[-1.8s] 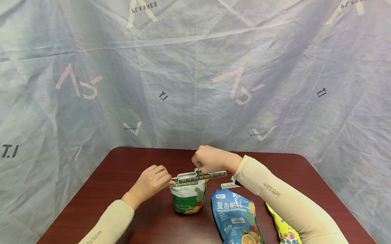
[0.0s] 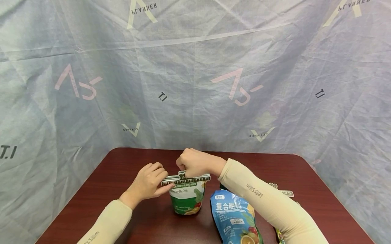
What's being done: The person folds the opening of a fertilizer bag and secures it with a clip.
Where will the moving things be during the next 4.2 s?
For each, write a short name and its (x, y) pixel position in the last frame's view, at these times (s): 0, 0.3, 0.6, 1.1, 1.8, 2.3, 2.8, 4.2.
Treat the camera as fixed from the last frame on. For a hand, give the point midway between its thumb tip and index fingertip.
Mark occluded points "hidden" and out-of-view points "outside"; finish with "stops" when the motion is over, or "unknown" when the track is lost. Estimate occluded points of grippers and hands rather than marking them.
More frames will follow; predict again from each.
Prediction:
green and white fertilizer bag: (186, 198) (187, 198) (187, 198) (186, 198) (186, 198) (187, 198) (187, 198) (179, 205)
piano-key clip with crown handle: (185, 179) (185, 178) (185, 178) (183, 178) (182, 178) (186, 178) (186, 178) (179, 186)
left hand: (169, 182) (170, 182) (170, 182) (170, 182) (170, 182) (169, 183) (170, 183) (160, 192)
right hand: (189, 168) (189, 169) (190, 170) (185, 174) (185, 174) (198, 176) (204, 179) (199, 188)

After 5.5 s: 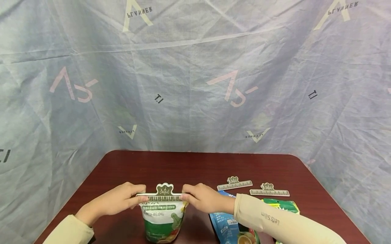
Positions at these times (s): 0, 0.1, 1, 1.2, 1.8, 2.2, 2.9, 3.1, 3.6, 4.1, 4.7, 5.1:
green and white fertilizer bag: (163, 220) (163, 219) (161, 213) (160, 212) (157, 211) (155, 213) (152, 215) (151, 216) (151, 217) stops
piano-key clip with crown handle: (164, 195) (164, 195) (164, 183) (164, 182) (163, 179) (162, 180) (159, 185) (159, 187) (159, 190) (159, 191) stops
left hand: (141, 201) (142, 201) (145, 190) (146, 188) (147, 184) (147, 186) (145, 190) (144, 192) (143, 195) (143, 197) (142, 198) (139, 199)
right hand: (184, 200) (184, 200) (180, 191) (179, 188) (173, 184) (171, 186) (168, 190) (168, 192) (168, 195) stops

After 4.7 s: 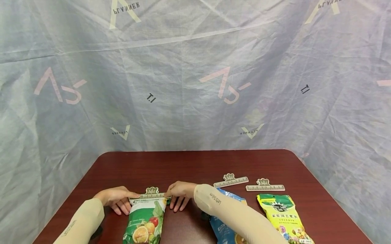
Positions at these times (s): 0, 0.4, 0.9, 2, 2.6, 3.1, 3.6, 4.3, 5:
piano-key clip with crown handle: (152, 194) (144, 198) stops
left hand: (137, 200) (134, 201) (134, 202) (128, 189) (141, 176) (159, 171) (173, 170) (188, 171) (200, 179)
right hand: (165, 198) (166, 196) (170, 194) (183, 190) (198, 179) (202, 175) (206, 172) (216, 172) (225, 177)

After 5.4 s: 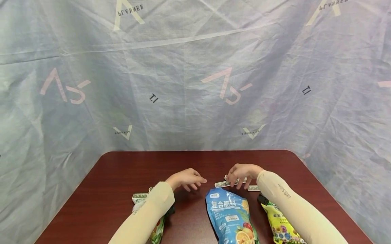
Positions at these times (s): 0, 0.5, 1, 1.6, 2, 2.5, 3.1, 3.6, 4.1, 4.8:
blue fertilizer bag: (230, 217) (230, 217) (230, 217) (231, 216) (231, 216) (230, 216) (230, 215) (230, 215) (230, 213) (228, 209)
left hand: (205, 182) (208, 186) (210, 186) (209, 186) (211, 186) (214, 192) (213, 192) (214, 191) (212, 187) (211, 182)
right hand: (228, 181) (230, 186) (229, 188) (229, 191) (230, 191) (229, 195) (231, 196) (232, 195) (232, 190) (231, 184)

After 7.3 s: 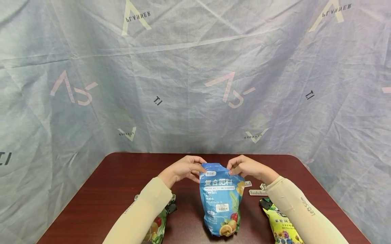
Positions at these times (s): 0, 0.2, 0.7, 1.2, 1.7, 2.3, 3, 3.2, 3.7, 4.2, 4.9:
blue fertilizer bag: (221, 200) (221, 198) (218, 194) stops
left hand: (208, 170) (208, 169) (206, 166) (205, 166) (205, 166) (204, 161) (213, 172) (212, 176) (212, 177) (211, 177) (209, 180)

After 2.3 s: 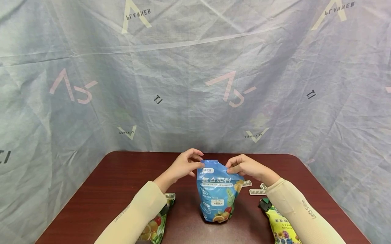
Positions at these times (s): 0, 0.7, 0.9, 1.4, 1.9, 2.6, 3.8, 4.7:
left hand: (205, 161) (213, 172) (212, 175) (212, 176) (211, 177) (209, 179) stops

